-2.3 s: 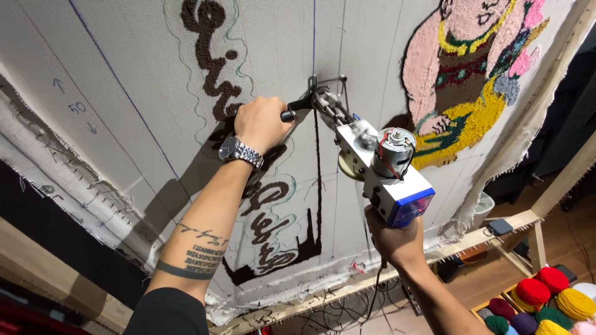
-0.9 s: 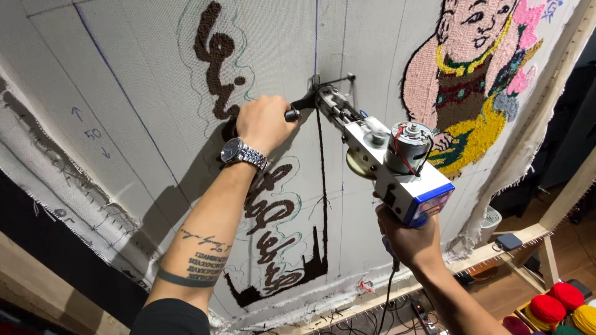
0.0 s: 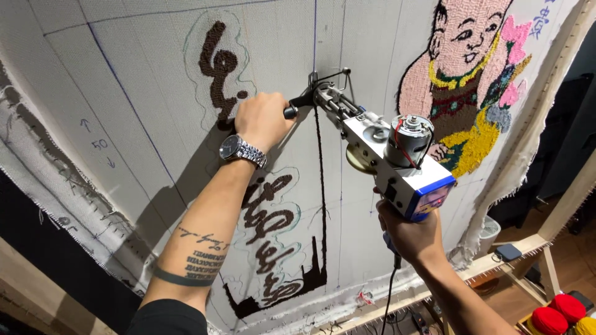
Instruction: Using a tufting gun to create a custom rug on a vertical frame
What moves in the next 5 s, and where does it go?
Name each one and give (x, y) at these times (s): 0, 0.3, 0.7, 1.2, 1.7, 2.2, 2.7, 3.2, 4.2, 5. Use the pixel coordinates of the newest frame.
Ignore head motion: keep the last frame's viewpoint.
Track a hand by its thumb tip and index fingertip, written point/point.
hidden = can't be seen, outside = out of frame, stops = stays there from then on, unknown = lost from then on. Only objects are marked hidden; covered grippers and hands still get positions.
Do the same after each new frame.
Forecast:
tufting gun with blue grip: (389, 154) (390, 152) (392, 154) (412, 176) (447, 239) (416, 271) (342, 300) (275, 314) outside outside
dark brown yarn strand: (366, 229) (366, 229) (366, 229) (366, 229) (366, 229) hidden hidden hidden outside outside
left hand: (286, 117)/(285, 118) (285, 113)/(286, 116) (288, 114)/(287, 113) (327, 150)/(318, 158) (375, 223)/(390, 210) (358, 279)/(365, 271) (310, 323)/(307, 324) outside (289, 331)/(284, 314) outside/(245, 330)
right hand: (374, 204)/(378, 220) (373, 204)/(377, 218) (377, 207)/(384, 222) (407, 227)/(406, 228) (460, 287)/(461, 275) (454, 316)/(454, 301) (392, 231)/(378, 239) (328, 217)/(336, 229) outside (496, 283)/(504, 298)

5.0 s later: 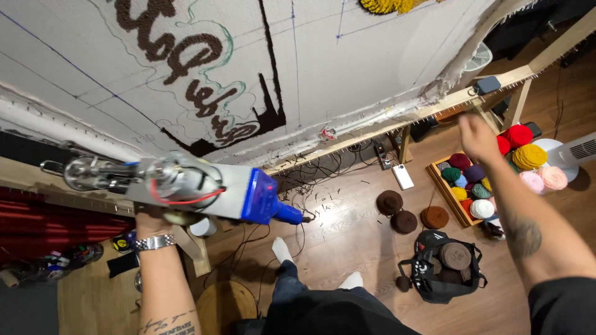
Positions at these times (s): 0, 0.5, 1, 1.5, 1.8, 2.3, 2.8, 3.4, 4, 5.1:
tufting gun with blue grip: (172, 186) (250, 193) (237, 185) (220, 174) (216, 184) (249, 193) (266, 210) (215, 199) (186, 209) (181, 203)
dark brown yarn strand: (438, 181) (394, 208) (350, 234) (306, 261) stops
left hand: (186, 183)/(183, 173) (221, 208)/(219, 213) (192, 197)/(194, 212) (162, 187)/(163, 192) (159, 191)/(167, 188) (192, 204)/(201, 194) (196, 220)/(203, 221) (158, 191)/(172, 181) (143, 185)/(125, 198) (136, 172)/(120, 184)

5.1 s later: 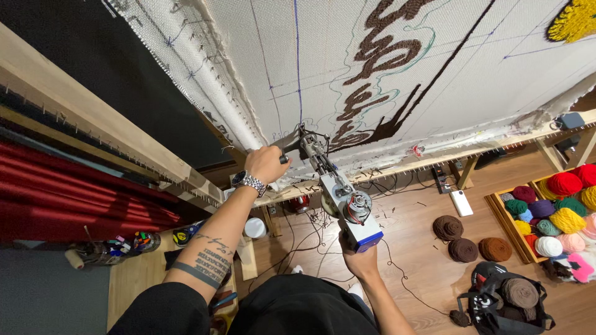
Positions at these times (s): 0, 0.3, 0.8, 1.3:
tufting gun with blue grip: (343, 195) (340, 188) (330, 182) (329, 180)
left hand: (294, 159)/(278, 169) (293, 154)/(276, 164) (278, 150)/(274, 142) (279, 148)/(275, 135)
right hand: (341, 234)/(344, 220) (340, 227)/(343, 215) (329, 223)/(335, 209) (327, 222)/(331, 212)

